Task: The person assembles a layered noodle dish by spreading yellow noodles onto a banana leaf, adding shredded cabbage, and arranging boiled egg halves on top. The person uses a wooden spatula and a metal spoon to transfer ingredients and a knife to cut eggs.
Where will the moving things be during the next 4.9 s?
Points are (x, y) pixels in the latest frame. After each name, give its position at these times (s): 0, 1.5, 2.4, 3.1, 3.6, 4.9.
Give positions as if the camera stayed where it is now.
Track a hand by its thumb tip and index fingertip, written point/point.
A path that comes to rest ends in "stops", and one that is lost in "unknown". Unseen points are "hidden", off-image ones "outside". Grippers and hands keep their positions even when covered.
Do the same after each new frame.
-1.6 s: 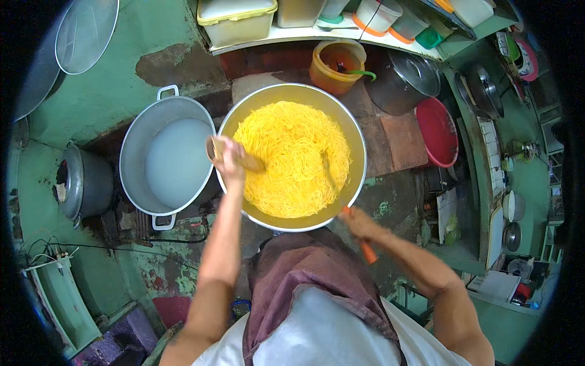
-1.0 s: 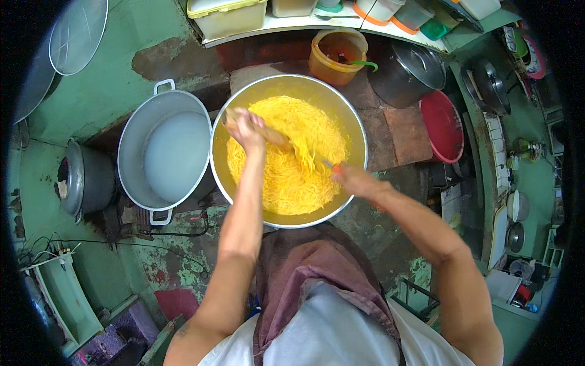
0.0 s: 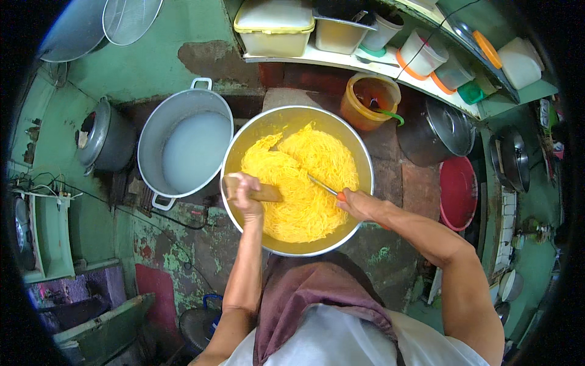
two-pronged bamboo fork: (259, 191) (241, 194) (245, 196) (229, 161) (231, 146) (219, 179)
long metal spoon with orange handle: (335, 192) (357, 206) (322, 237) (346, 215) (357, 221) (341, 230)
large pile of yellow noodles: (300, 183) (295, 182) (289, 181) (290, 183) (279, 195) (285, 189)
left hand: (243, 178)/(242, 179) (225, 177)/(229, 179) (240, 173)/(244, 176) (237, 135)/(237, 136) (249, 96)/(255, 99) (219, 155)/(219, 156)
right hand: (340, 205)/(344, 198) (362, 224)/(369, 223) (310, 232)/(313, 239) (345, 233)/(352, 232) (364, 247)/(375, 246) (336, 243)/(341, 241)

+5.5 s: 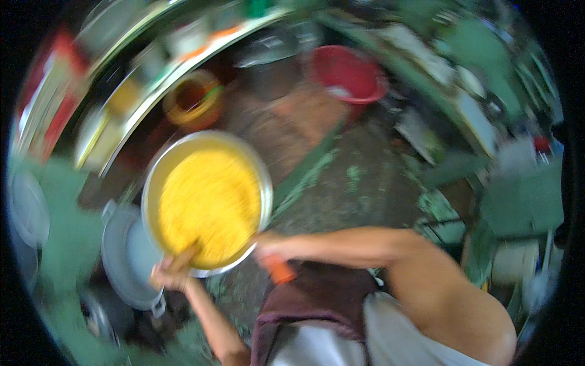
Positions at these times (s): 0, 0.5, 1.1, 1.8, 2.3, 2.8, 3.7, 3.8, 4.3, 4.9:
two-pronged bamboo fork: (183, 259) hidden hidden hidden hidden (371, 291) (371, 291) (371, 291) (371, 291) (435, 274)
long metal spoon with orange handle: (265, 249) hidden hidden hidden hidden hidden (406, 306) (406, 306) (406, 306) (460, 299)
small tray lined with banana leaf: hidden (452, 310) (452, 310) (444, 311) (458, 306) (468, 233) (461, 226) (460, 226) (478, 232) (478, 232)
large pile of yellow noodles: (209, 206) (209, 206) (209, 206) (209, 206) (209, 206) (209, 206) (209, 206) (209, 206) (209, 206) (464, 265)
left hand: (155, 267)/(162, 264) (310, 214)/(309, 220) (394, 158)/(388, 157) (448, 289)/(443, 283) (459, 281)/(454, 280) (451, 212)/(445, 213) (432, 247)/(424, 243) (427, 249)/(419, 244) (387, 322)/(376, 317) (461, 282)/(457, 281)
right hand: (245, 241)/(245, 248) (293, 231)/(296, 240) (432, 258)/(430, 256) (438, 332)/(432, 333) (452, 328)/(447, 330) (479, 250)/(474, 248) (475, 209)/(472, 204) (476, 209)/(473, 204) (481, 273)/(474, 279) (463, 292)/(461, 300)

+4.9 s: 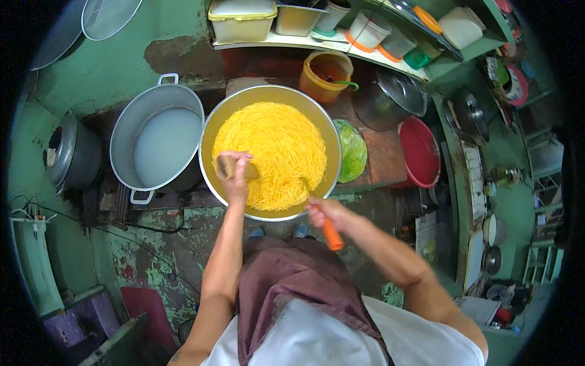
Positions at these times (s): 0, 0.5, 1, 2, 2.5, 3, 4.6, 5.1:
two-pronged bamboo fork: (239, 168) (251, 143) (277, 135) (325, 115) (401, 94) (337, 128) (402, 95) (346, 131)
long metal spoon with orange handle: (318, 210) (354, 145) (351, 187) (343, 212) (392, 196) (375, 204) (395, 194) (378, 204)
large pile of yellow noodles: (271, 156) (287, 160) (287, 160) (332, 167) (340, 171) stops
left hand: (243, 156)/(238, 156) (265, 122)/(256, 117) (295, 127)/(289, 122) (366, 106)/(357, 103) (443, 88)/(438, 88) (375, 104)/(366, 97) (446, 94)/(441, 94) (383, 109)/(375, 103)
right hand: (309, 198)/(310, 207) (363, 157)/(371, 156) (350, 194)/(356, 197) (350, 208)/(345, 220) (402, 196)/(399, 207) (378, 210)/(378, 213) (405, 196)/(401, 207) (380, 210)/(381, 214)

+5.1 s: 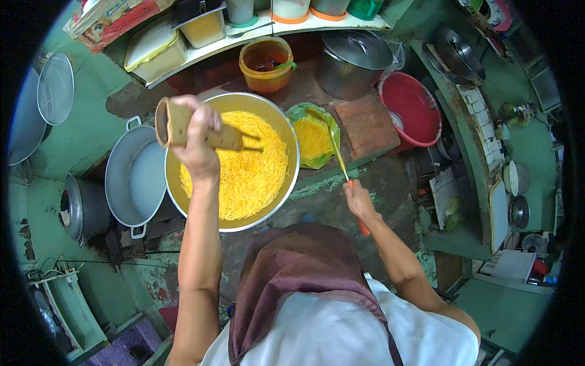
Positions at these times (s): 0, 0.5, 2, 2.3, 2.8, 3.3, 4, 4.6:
two-pronged bamboo fork: (212, 133) (215, 160) (240, 99) (192, 164) (213, 166) (227, 130) (294, 50) (196, 155)
long metal spoon with orange handle: (346, 177) (301, 202) (338, 176) (331, 171) (291, 215) (289, 210) (351, 164) (311, 180)
large pile of yellow noodles: (239, 167) (223, 168) (241, 167) (241, 167) (229, 166) (238, 168) stops
left hand: (202, 107)/(197, 104) (215, 150)/(211, 147) (240, 67)/(236, 69) (189, 146)/(187, 145) (216, 156)/(212, 153) (242, 109)/(236, 112) (311, 21)/(307, 24) (192, 143)/(188, 139)
right hand: (345, 185)/(351, 187) (294, 199)/(299, 210) (341, 180)/(342, 186) (334, 181)/(342, 183) (292, 217)/(292, 230) (294, 211)/(291, 225) (357, 169)/(353, 181) (314, 189)/(321, 195)

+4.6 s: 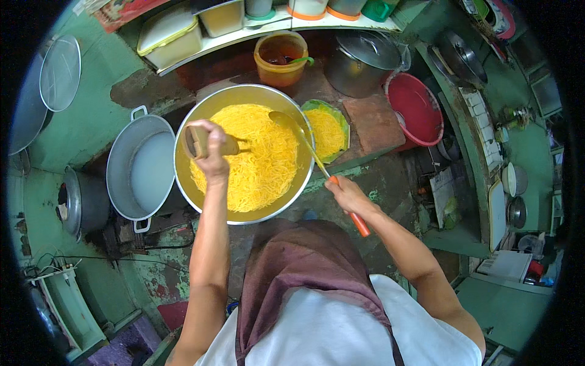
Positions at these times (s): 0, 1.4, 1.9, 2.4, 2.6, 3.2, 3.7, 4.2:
two-pronged bamboo fork: (218, 144) (319, 43) (213, 185) (231, 209) (285, 212) (357, 159) (363, 149) (366, 163)
long metal spoon with orange handle: (325, 174) (371, 157) (363, 161) (279, 202) (290, 196) stops
left hand: (215, 130)/(209, 127) (361, 17)/(355, 22) (209, 168)/(202, 168) (261, 206)/(248, 201) (330, 264)/(342, 243) (346, 219)/(342, 214) (328, 200)/(327, 200) (315, 174)/(314, 172)
right hand: (329, 183)/(334, 190) (378, 158)/(375, 172) (369, 168)/(363, 179) (279, 199)/(285, 210) (306, 213)/(285, 217) (376, 178)/(372, 156) (379, 165)/(376, 144) (380, 180)/(375, 159)

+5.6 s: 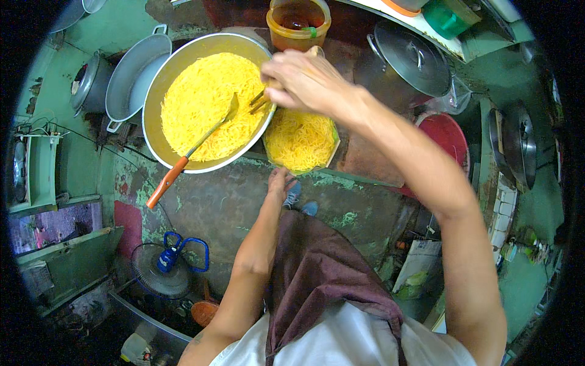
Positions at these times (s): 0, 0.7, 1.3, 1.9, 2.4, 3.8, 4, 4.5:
two-pronged bamboo fork: (277, 84) (259, 55) (259, 55) (259, 55) (259, 55) hidden hidden hidden
small tray lined with banana leaf: (301, 138) (303, 142) (385, 172) (340, 166) (324, 178) hidden hidden hidden
left hand: (285, 166)/(285, 166) (265, 160)/(278, 157) (325, 138)/(336, 152) (335, 117)/(330, 142) (336, 151)/(327, 167) outside stops
right hand: (280, 90)/(284, 80) (322, 111)/(328, 114) (411, 170)/(400, 169) (372, 208)/(371, 213) (345, 233)/(345, 228) outside outside outside

